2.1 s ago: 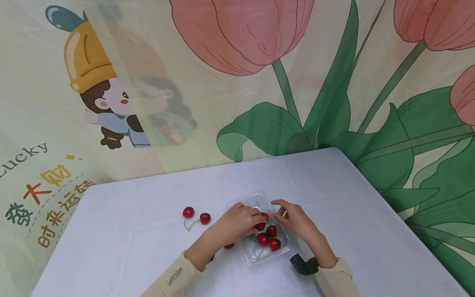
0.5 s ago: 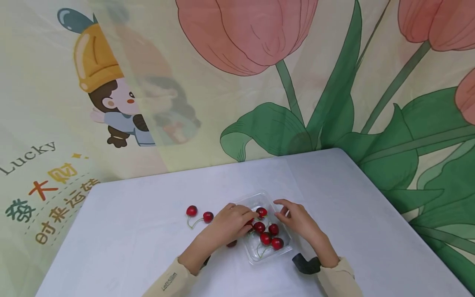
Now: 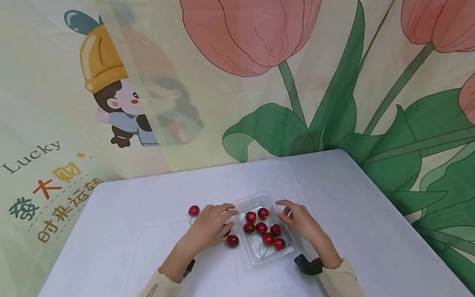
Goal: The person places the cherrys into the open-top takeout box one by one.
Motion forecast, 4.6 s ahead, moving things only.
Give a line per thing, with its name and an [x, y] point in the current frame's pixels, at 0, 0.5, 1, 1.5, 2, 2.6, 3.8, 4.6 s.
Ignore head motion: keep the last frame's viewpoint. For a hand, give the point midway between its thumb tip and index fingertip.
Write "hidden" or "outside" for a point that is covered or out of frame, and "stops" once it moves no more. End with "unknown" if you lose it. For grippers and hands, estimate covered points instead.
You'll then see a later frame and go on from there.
pair of dark and bright red cherries: [229, 237] [229, 235] [230, 235] [223, 233] [217, 232] [223, 227] [259, 231] [260, 229]
left hand: [234, 221] [225, 233] [225, 233] [219, 228] [213, 227] [219, 224] [259, 228] [262, 223]

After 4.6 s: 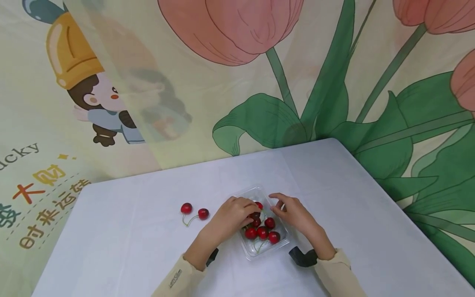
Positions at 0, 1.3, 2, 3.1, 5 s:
left hand: [255, 219] [253, 217] [232, 212] [189, 207] [190, 206]

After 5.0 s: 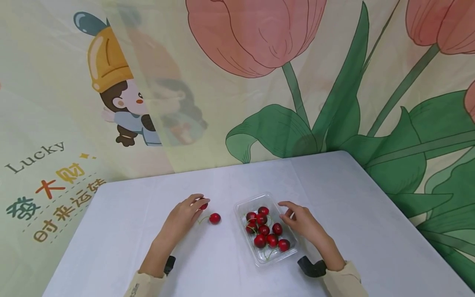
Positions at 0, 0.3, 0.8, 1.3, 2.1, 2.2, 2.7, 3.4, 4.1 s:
pair of red cherries: [209, 212] [210, 210] [215, 210] [220, 209] [242, 216] [246, 218] [263, 232] [267, 239] [269, 238]
left hand: [203, 208] [205, 208] [210, 207] [215, 209] [237, 216] [242, 218] [259, 231] [265, 236] [262, 233]

